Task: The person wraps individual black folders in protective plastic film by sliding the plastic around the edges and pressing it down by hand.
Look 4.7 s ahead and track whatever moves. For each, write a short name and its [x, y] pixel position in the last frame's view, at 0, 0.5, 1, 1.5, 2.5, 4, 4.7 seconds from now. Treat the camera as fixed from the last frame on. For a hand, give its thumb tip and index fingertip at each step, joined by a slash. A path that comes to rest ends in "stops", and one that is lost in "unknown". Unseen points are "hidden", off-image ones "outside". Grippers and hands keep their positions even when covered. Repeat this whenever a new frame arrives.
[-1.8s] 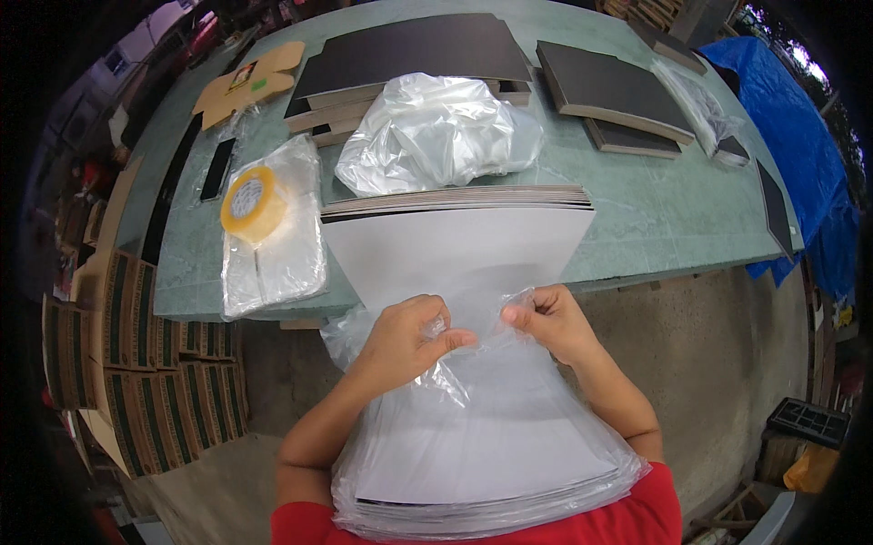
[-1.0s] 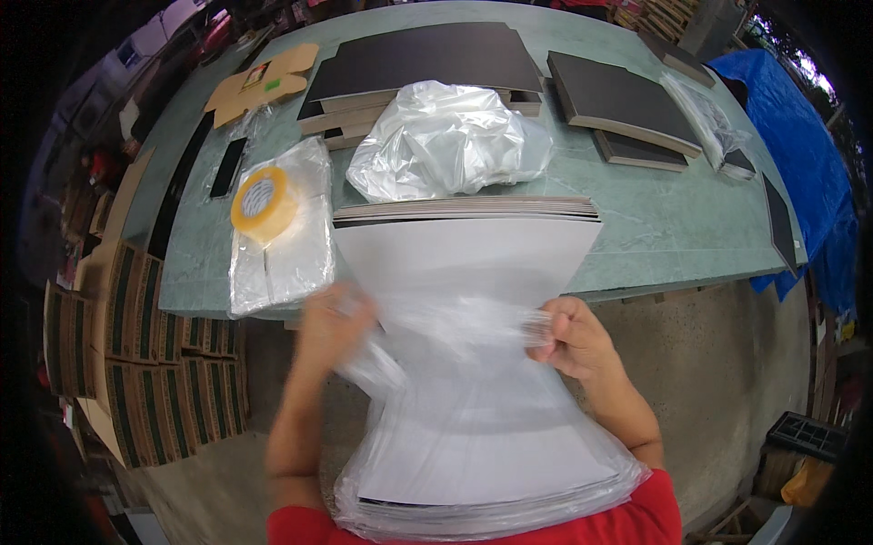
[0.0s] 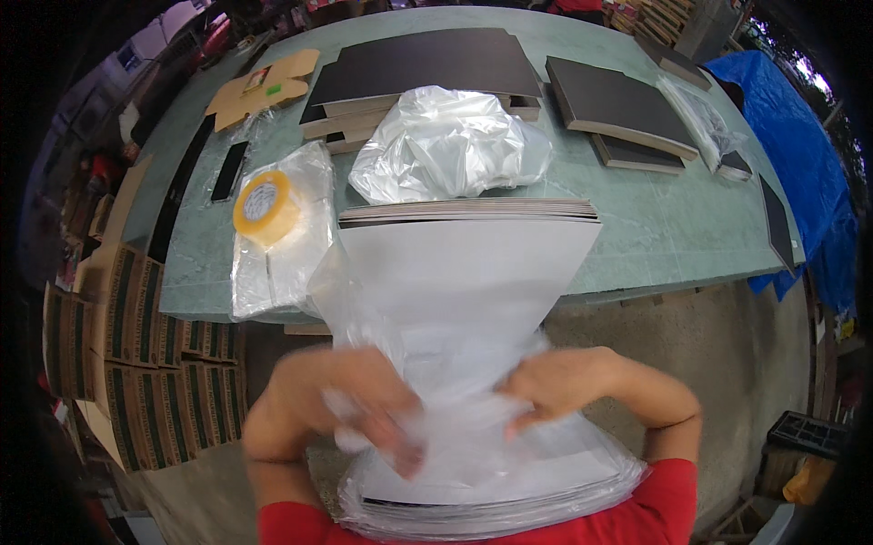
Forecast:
clear plastic bag: [457, 416] [463, 358] [427, 276] [463, 355] [488, 440] [491, 456] [491, 456]
clear plastic bag: hidden hidden hidden hidden [377, 365] [473, 389] [476, 354]
black and white folder: [467, 279] [467, 279] [447, 288] [464, 362] [489, 443] [491, 456] [491, 456]
left hand: [412, 450]/[411, 450] [367, 390]/[366, 381] [303, 260]/[302, 223] [343, 360]/[352, 343] [476, 349]/[467, 334] [471, 359]/[465, 352] [474, 346]/[463, 352]
right hand: [535, 408]/[536, 398] [561, 368]/[553, 358] [594, 281]/[574, 233] [587, 344]/[578, 329] [472, 383]/[465, 371] [496, 338]/[500, 349] [533, 308]/[518, 308]

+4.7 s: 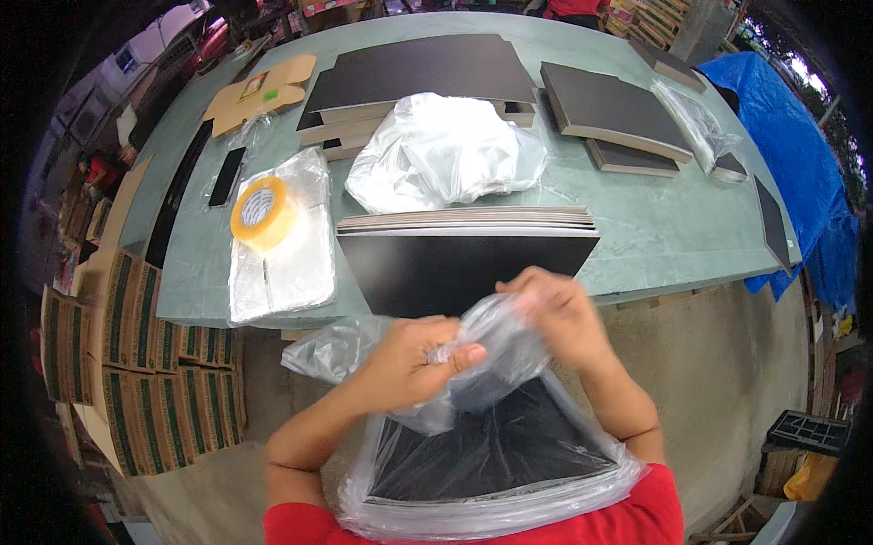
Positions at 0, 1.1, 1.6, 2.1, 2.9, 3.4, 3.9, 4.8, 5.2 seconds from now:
clear plastic bag: [477, 354] [491, 349] [414, 317] [472, 324] [465, 428] [487, 450] stops
clear plastic bag: hidden hidden hidden hidden hidden [462, 327] [462, 346] [437, 339] [444, 351]
black and white folder: [461, 275] [461, 275] [461, 275] [470, 330] [466, 428] [487, 450] stops
left hand: [475, 347]/[464, 353] [392, 407]/[395, 395] [297, 301]/[287, 299] [334, 327]/[346, 294] [405, 460]/[425, 446] [472, 315]/[479, 279] [449, 339]/[445, 312] [453, 380]/[446, 362] [418, 306]/[438, 298]
right hand: [533, 310]/[518, 311] [562, 346]/[564, 339] [591, 319]/[575, 289] [622, 316]/[617, 306] [591, 453]/[549, 458] [455, 360]/[458, 356] [482, 379]/[481, 368] [524, 346]/[518, 323] [481, 405]/[461, 392]

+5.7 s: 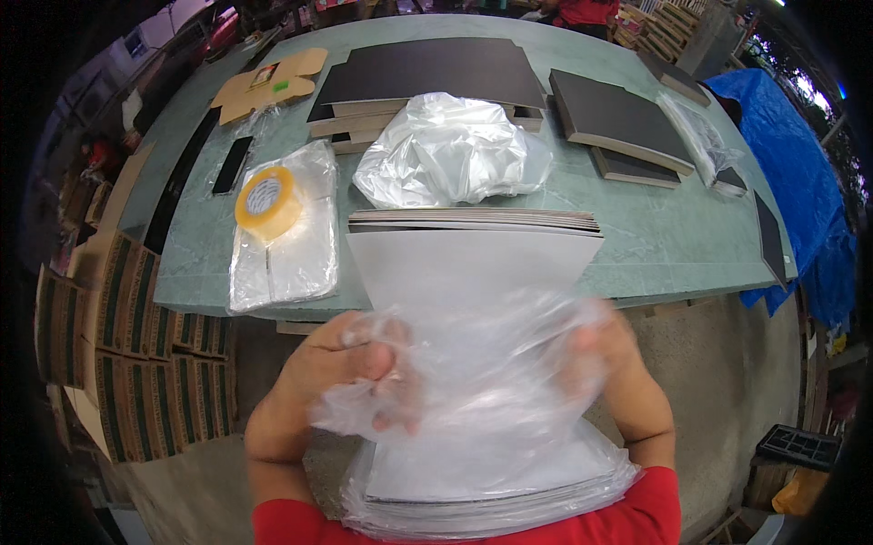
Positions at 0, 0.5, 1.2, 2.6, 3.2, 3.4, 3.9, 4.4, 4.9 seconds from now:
clear plastic bag: [477, 375] [493, 336] [479, 277] [479, 411] [467, 398] [462, 405] [469, 415] [469, 398] [469, 409]
black and white folder: [473, 279] [473, 279] [476, 284] [479, 411] [467, 398] [462, 405] [469, 415] [469, 398] [469, 409]
black and white folder: hidden hidden hidden [471, 289] [479, 283] [467, 277] [471, 278] [472, 267] [472, 267]
left hand: [383, 332]/[385, 364] [388, 389]/[402, 361] [328, 281]/[351, 226] [391, 368]/[386, 355] [405, 362]/[384, 349] [405, 363]/[382, 355] [411, 367]/[385, 364] [398, 171]/[385, 162] [503, 179]/[515, 152]
right hand: [586, 336]/[545, 368] [576, 339]/[573, 327] [617, 287]/[601, 239] [515, 349]/[517, 350] [495, 357]/[500, 347] [494, 361]/[500, 355] [505, 356]/[513, 357] [483, 431]/[444, 425] [468, 399]/[442, 391]

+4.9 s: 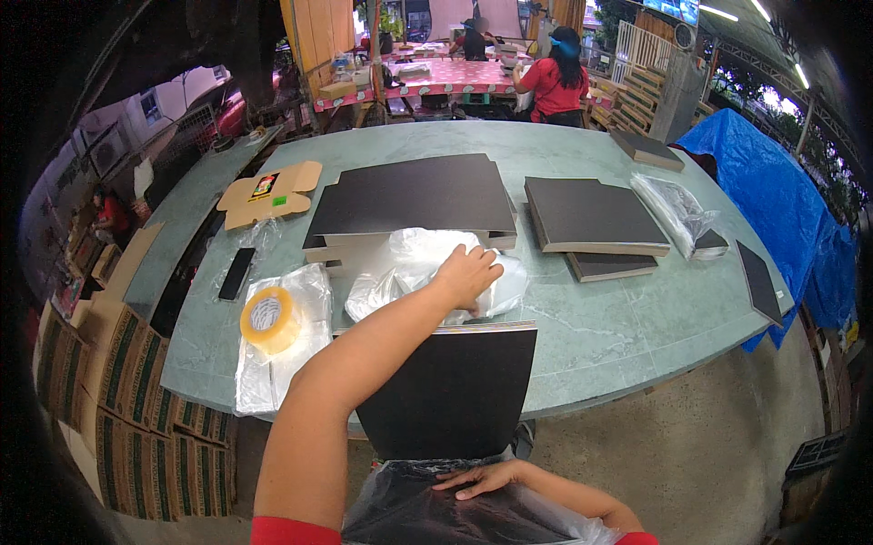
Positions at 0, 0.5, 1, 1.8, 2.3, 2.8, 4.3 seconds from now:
clear plastic bag: [457, 507] [455, 507] hidden hidden [457, 509] [450, 516] outside
clear plastic bag: hidden hidden hidden [454, 256] [455, 240] [233, 397] [394, 454]
black and white folder: [457, 507] [455, 507] hidden hidden [457, 509] [450, 516] outside
left hand: [475, 300]/[485, 274] [472, 249]/[472, 246] [487, 242]/[479, 227] [460, 241]/[456, 240] [437, 228]/[436, 220] [325, 439]/[328, 430] [257, 443]/[265, 441]

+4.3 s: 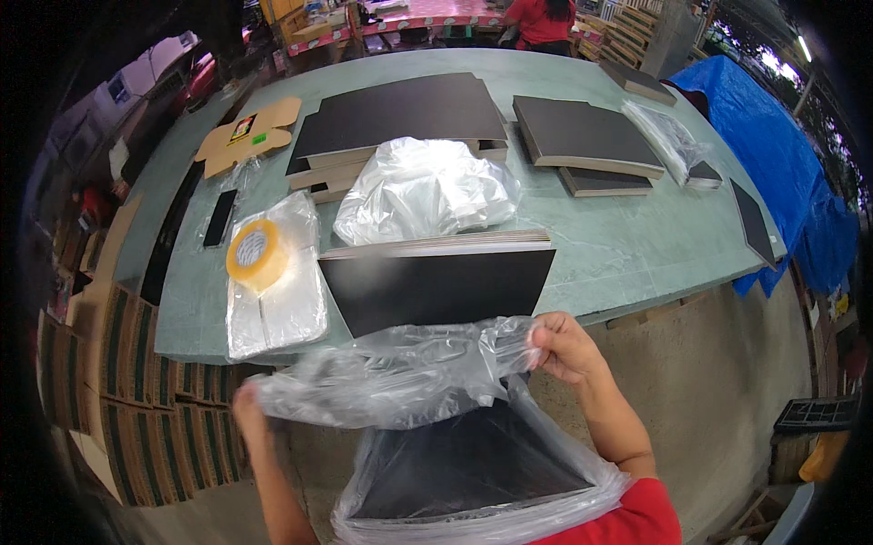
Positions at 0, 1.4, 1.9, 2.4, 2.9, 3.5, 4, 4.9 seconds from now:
clear plastic bag: [402, 375] [454, 402] [468, 358] [462, 362] [413, 296] [459, 392] [463, 369] [471, 467]
black and white folder: [436, 293] [436, 293] [436, 293] [436, 293] [430, 327] [459, 394] [463, 369] [471, 467]
left hand: [261, 381]/[269, 379] [431, 369]/[437, 380] [389, 393]/[388, 386] [399, 427]/[390, 420] [306, 292]/[301, 253] [354, 399]/[366, 390] [406, 388]/[391, 380] [449, 379]/[444, 369]
right hand: [535, 330]/[528, 344] [501, 447]/[474, 409] [557, 412]/[552, 389] [560, 362]/[553, 350] [568, 304]/[539, 265] [543, 374]/[531, 374] [513, 385]/[512, 380] [459, 410]/[462, 394]

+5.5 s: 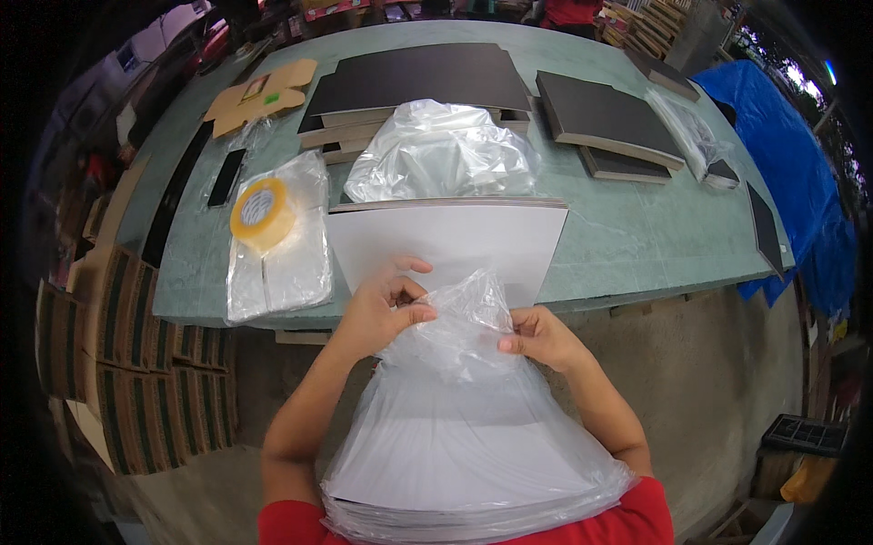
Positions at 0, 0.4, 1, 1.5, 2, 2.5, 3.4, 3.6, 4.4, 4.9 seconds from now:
clear plastic bag: [457, 324] [466, 348] [502, 348] [486, 339] [450, 374] [523, 320] [468, 411] [460, 430] [461, 422] [459, 421]
clear plastic bag: hidden hidden hidden hidden hidden hidden hidden hidden [443, 150] [462, 138]
black and white folder: [450, 252] [450, 252] [450, 252] [450, 252] [450, 252] [450, 252] [468, 411] [460, 430] [461, 422] [459, 421]
left hand: [432, 314]/[424, 274] [426, 331]/[423, 297] [461, 347]/[453, 350] [475, 354]/[475, 341] [437, 389]/[440, 398] [399, 402]/[385, 390] [379, 371]/[381, 365] [368, 375]/[368, 366] [494, 153]/[488, 139] [448, 107]/[447, 91]
right hand: [493, 346]/[489, 340] [504, 386]/[507, 371] [520, 308]/[513, 330] [513, 331]/[513, 315] [502, 442]/[484, 430] [605, 258]/[604, 236] [520, 357]/[519, 357] [542, 353]/[537, 353] [460, 400]/[448, 385] [459, 399]/[449, 384]

